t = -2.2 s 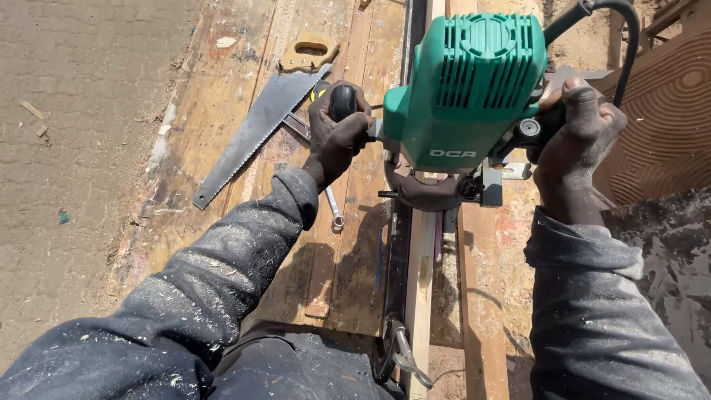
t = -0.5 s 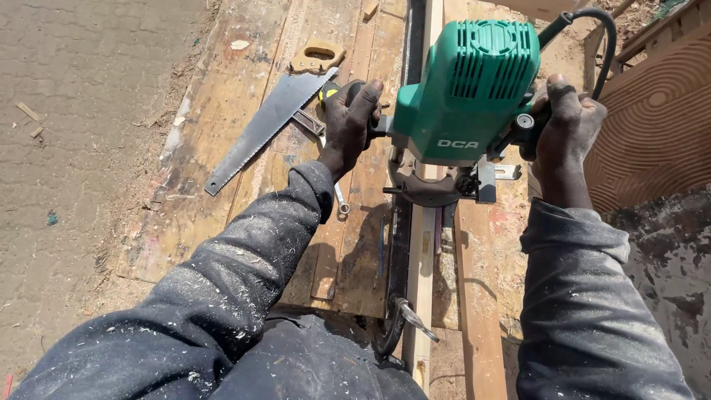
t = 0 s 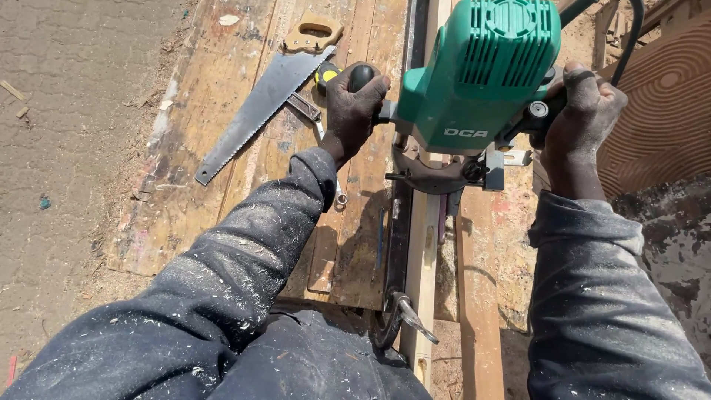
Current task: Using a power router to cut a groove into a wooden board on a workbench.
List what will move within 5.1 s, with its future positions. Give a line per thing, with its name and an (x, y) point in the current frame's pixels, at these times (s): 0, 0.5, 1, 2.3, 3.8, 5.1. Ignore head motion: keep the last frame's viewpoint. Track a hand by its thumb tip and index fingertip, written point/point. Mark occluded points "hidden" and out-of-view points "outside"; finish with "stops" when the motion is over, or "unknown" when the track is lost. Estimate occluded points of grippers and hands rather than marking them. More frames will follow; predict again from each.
green DCA plunge router: (475, 94) (468, 95) (463, 110) (461, 108) (468, 100) (478, 86)
left hand: (387, 79)/(375, 93) (380, 83)/(370, 93) (381, 90)/(375, 98) (379, 96)/(374, 103) (383, 92)/(381, 93) (387, 79)/(381, 83)
right hand: (570, 71)/(550, 96) (562, 67)/(540, 95) (553, 78)/(531, 100) (551, 81)/(529, 100) (560, 76)/(543, 94) (569, 59)/(545, 82)

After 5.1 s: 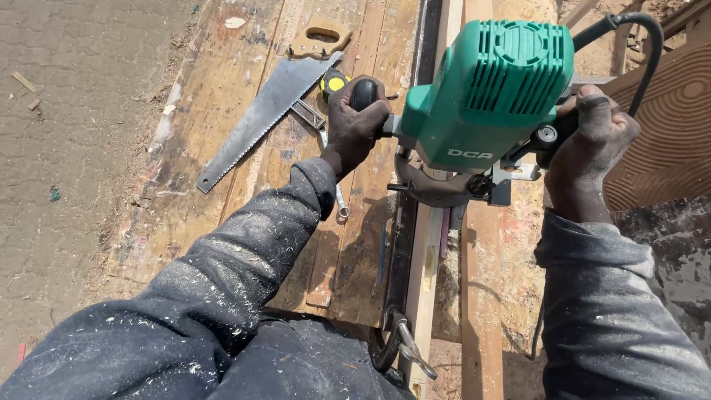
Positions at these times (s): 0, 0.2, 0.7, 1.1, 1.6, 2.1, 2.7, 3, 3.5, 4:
green DCA plunge router: (484, 114) (483, 115) (482, 110) (496, 123) (503, 125) (480, 124) (468, 130) (467, 136) (478, 96) (471, 71)
left hand: (388, 104)/(382, 106) (387, 108)/(384, 110) (387, 104)/(379, 107) (395, 119)/(388, 120) (407, 116)/(400, 116) (389, 112)/(384, 114) (382, 122)/(373, 129) (382, 127)/(376, 132) (396, 91)/(393, 93) (394, 63)/(390, 61)
right hand: (586, 90)/(559, 112) (571, 97)/(547, 116) (591, 89)/(560, 112) (599, 105)/(567, 127) (605, 111)/(573, 133) (582, 101)/(552, 124) (574, 111)/(538, 127) (566, 114)/(539, 137) (566, 78)/(541, 100) (560, 46)/(538, 67)

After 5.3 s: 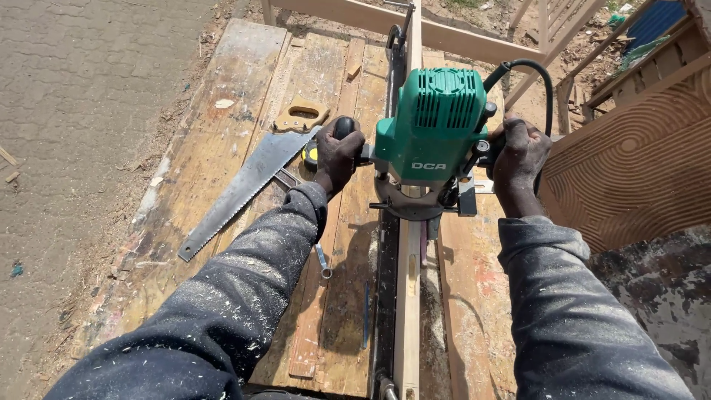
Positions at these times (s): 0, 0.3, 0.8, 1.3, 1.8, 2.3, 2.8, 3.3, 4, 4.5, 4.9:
green DCA plunge router: (433, 140) (438, 143) (444, 131) (434, 113) (433, 96) (432, 90) (433, 74) (435, 89) (432, 98) (432, 65) (428, 42)
left hand: (362, 135)/(359, 132) (367, 136)/(364, 135) (375, 135)/(373, 137) (372, 111)/(369, 112) (371, 96)/(367, 98) (370, 88)/(367, 89) (371, 78)/(369, 75) (368, 88)/(365, 85) (368, 93)/(367, 91) (369, 69)/(368, 66) (363, 51)/(358, 51)
right hand: (507, 115)/(492, 133) (512, 117)/(497, 135) (507, 122)/(490, 138) (499, 96)/(483, 114) (497, 77)/(481, 98) (495, 71)/(483, 90) (493, 55)/(483, 74) (500, 65)/(489, 84) (491, 71)/(482, 88) (493, 40)/(483, 62) (457, 104)/(479, 104)

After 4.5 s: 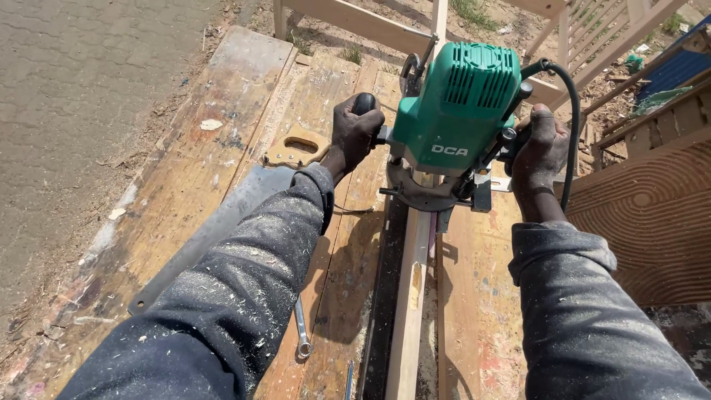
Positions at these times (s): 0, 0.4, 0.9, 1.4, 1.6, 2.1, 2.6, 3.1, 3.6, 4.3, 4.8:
green DCA plunge router: (457, 122) (459, 103) (457, 122) (432, 194) (451, 195) (473, 182) (496, 177) (473, 177) (472, 183) (470, 186) (463, 185)
left hand: (380, 115)/(379, 112) (377, 102)/(370, 102) (370, 114)/(357, 119) (344, 187)/(338, 188) (355, 182)/(352, 179) (375, 162)/(373, 159) (392, 155)/(378, 156) (382, 164)/(380, 157) (378, 163)/(377, 159) (377, 166)/(375, 162) (379, 180)/(368, 183)
right hand: (536, 107)/(519, 128) (489, 191)/(512, 186) (387, 387)/(405, 393) outside (501, 366)/(501, 333) (577, 165)/(544, 183) (589, 168)/(555, 185) (570, 164)/(542, 180) (565, 175)/(539, 190) (559, 177)/(531, 192) (553, 186)/(522, 204)

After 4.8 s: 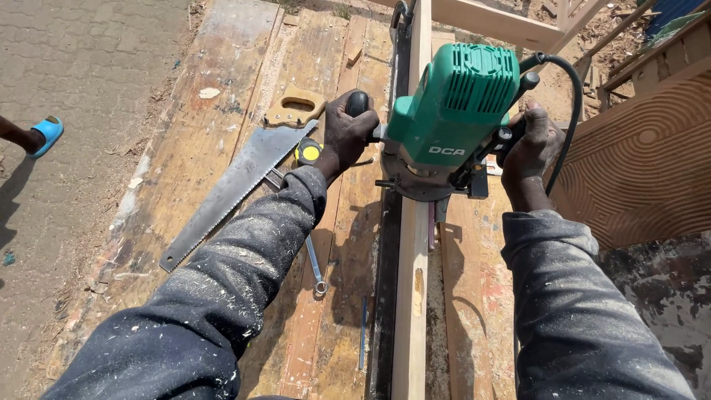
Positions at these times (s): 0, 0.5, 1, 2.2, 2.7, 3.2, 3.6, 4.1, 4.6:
green DCA plunge router: (454, 122) (451, 129) (460, 119) (451, 127) (460, 134) (459, 157) (459, 150) (455, 138) (455, 104)
left hand: (377, 127)/(367, 130) (376, 129)/(369, 136) (376, 120)/(368, 121) (374, 127)/(370, 131) (372, 131)/(362, 135) (370, 156)/(362, 160) (370, 152)/(363, 156) (376, 137)/(371, 138) (379, 105)/(363, 111)
right hand: (539, 113)/(513, 136) (534, 116)/(507, 138) (552, 101)/(524, 126) (535, 110)/(509, 131) (548, 118)/(521, 141) (556, 140)/(525, 162) (554, 135)/(526, 157) (532, 127)/(511, 145) (532, 91)/(509, 112)

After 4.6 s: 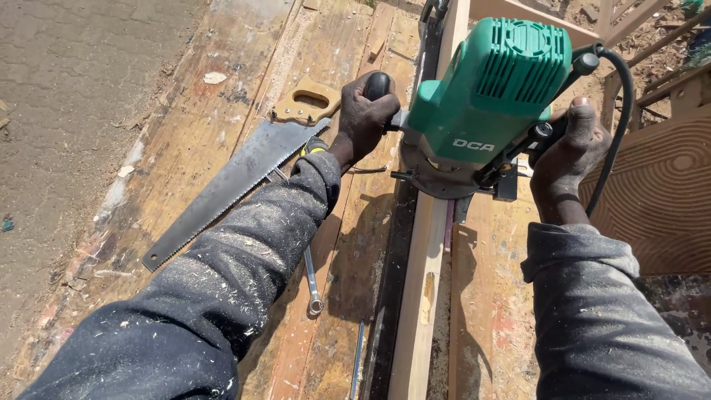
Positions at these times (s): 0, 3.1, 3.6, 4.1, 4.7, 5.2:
green DCA plunge router: (488, 109) outside outside outside outside (508, 271)
left hand: (396, 101)/(377, 107) outside outside outside outside (374, 235)/(368, 234)

